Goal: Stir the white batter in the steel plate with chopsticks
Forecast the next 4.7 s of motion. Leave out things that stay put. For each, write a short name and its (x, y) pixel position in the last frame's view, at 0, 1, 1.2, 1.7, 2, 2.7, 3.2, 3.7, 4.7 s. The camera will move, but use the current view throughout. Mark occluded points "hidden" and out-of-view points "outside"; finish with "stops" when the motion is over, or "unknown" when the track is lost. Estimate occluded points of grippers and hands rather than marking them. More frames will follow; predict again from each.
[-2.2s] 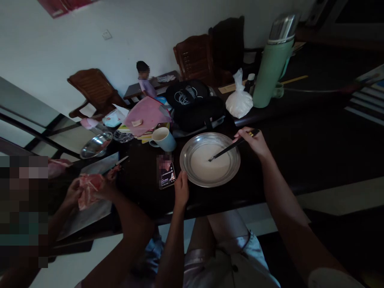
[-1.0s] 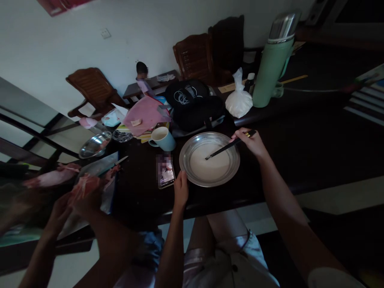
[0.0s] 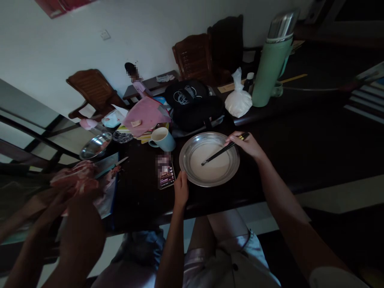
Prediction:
pair of black chopsticks: (225, 149) (231, 144) (225, 149) (225, 147) (226, 149) (230, 147) (226, 149) (226, 146) (230, 147)

